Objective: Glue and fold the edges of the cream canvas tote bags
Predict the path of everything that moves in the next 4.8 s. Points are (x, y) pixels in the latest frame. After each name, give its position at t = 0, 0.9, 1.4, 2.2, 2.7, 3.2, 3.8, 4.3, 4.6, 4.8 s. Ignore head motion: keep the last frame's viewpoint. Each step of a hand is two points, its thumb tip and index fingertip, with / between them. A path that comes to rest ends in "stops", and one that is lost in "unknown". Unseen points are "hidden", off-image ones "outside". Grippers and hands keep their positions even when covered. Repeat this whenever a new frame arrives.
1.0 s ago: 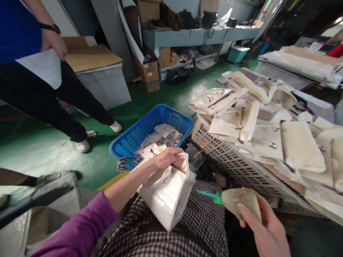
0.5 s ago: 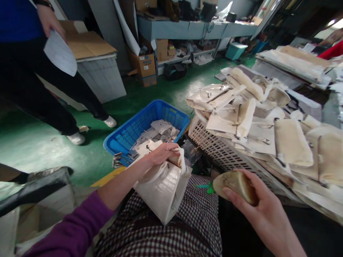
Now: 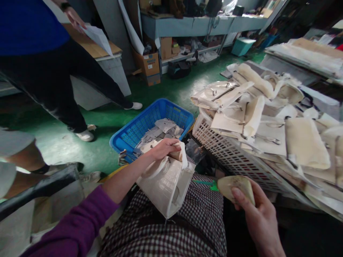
cream tote bag: (166, 178) (167, 180) (167, 180) (167, 180) (167, 179) (167, 181) (169, 181) (170, 181) (171, 173) (173, 159)
glue bottle with green nozzle: (233, 188) (222, 196) (227, 189) (226, 200) (226, 191) (227, 197) (223, 213) (226, 212) (245, 212) (240, 206)
left hand: (184, 150)/(180, 152) (185, 153)/(181, 154) (185, 152)/(177, 154) (184, 151)/(178, 153) (184, 151)/(178, 154) (185, 152)/(182, 155) (186, 152)/(179, 154) (186, 152)/(180, 154) (181, 143)/(180, 145) (171, 143)/(176, 145)
right hand: (234, 188)/(238, 179) (223, 197)/(227, 185) (227, 192)/(235, 180) (227, 203)/(231, 189) (225, 195)/(234, 184) (228, 201)/(233, 188) (225, 216)/(228, 200) (228, 214)/(234, 201) (249, 214)/(249, 199) unknown

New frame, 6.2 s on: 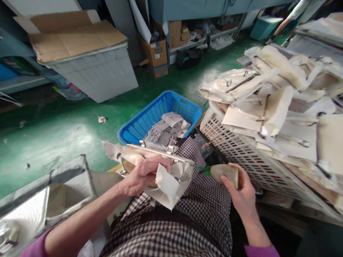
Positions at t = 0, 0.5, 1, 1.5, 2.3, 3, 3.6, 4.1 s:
glue bottle with green nozzle: (223, 174) (226, 179) (229, 181) (224, 183) (230, 190) (221, 206) (222, 213) (223, 207)
left hand: (165, 177)/(168, 180) (170, 177)/(172, 185) (172, 177)/(172, 184) (170, 179)/(171, 183) (173, 182)/(172, 188) (169, 179)/(171, 186) (172, 180)/(170, 182) (173, 182)/(171, 182)
right hand: (223, 176)/(230, 166) (228, 181)/(232, 170) (229, 182)/(235, 175) (227, 182)/(233, 176) (231, 189)/(231, 185) (224, 205)/(223, 199) (224, 213)/(222, 204) (226, 207)/(226, 198)

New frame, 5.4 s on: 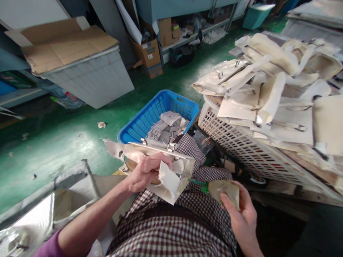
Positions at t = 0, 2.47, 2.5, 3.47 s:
cream tote bag: (158, 169) (165, 173) (165, 173) (164, 165)
glue bottle with green nozzle: (222, 192) (237, 175) (236, 174) (266, 188)
left hand: (168, 172)/(169, 177) (152, 180)/(145, 180) (152, 180)/(145, 180) (158, 161)/(152, 161)
right hand: (223, 191)/(230, 184) (238, 179)/(243, 165) (237, 178)/(243, 164) (274, 186)/(265, 187)

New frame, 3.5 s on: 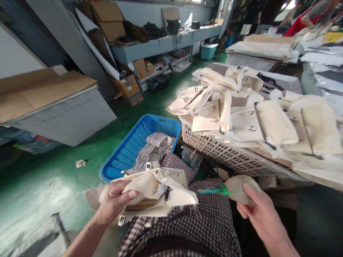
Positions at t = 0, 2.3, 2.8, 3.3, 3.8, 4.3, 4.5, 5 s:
cream tote bag: (147, 193) hidden hidden hidden (163, 189) stops
glue bottle with green nozzle: (240, 189) hidden (234, 170) (245, 202) (230, 200) (219, 195) (216, 195) (216, 204)

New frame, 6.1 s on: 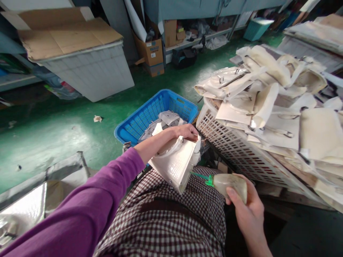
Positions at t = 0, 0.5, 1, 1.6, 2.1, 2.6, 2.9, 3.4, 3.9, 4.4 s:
cream tote bag: (175, 160) (175, 160) (174, 160) (173, 158) (165, 157) (161, 159) (157, 159) (157, 162) (156, 164) (155, 168)
glue bottle with green nozzle: (228, 186) (224, 190) (221, 193) (235, 196) (244, 196) (226, 190) (238, 195) (225, 194) (223, 194) (232, 195)
left hand: (197, 142)/(192, 142) (198, 142)/(194, 143) (197, 142)/(192, 142) (195, 137)/(192, 139) (174, 143)/(180, 149) (166, 149)/(174, 155) (162, 153)/(172, 158) (164, 158)/(173, 164) (163, 161)/(172, 165) (163, 167)/(173, 170)
right hand: (227, 186)/(234, 177) (224, 191)/(229, 180) (223, 195)/(228, 182) (239, 195)/(234, 187) (246, 196)/(243, 194) (228, 189)/(230, 186) (240, 191)/(240, 191) (229, 195)/(232, 186) (225, 193)/(228, 184) (234, 193)/(231, 189)

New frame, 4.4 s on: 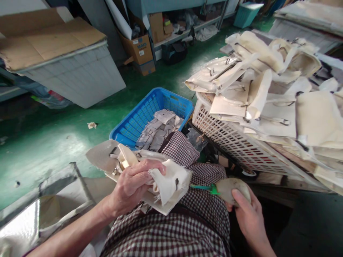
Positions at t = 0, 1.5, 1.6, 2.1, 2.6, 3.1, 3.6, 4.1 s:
glue bottle with green nozzle: (232, 191) (221, 182) (221, 183) (224, 187) (220, 200) (220, 202) (222, 202) (222, 198)
right hand: (233, 189)/(230, 185) (222, 183)/(227, 174) (222, 184)/(227, 175) (225, 184)/(225, 179) (221, 195)/(218, 197) (221, 199)/(219, 199) (222, 199)/(220, 197) (223, 196)/(222, 190)

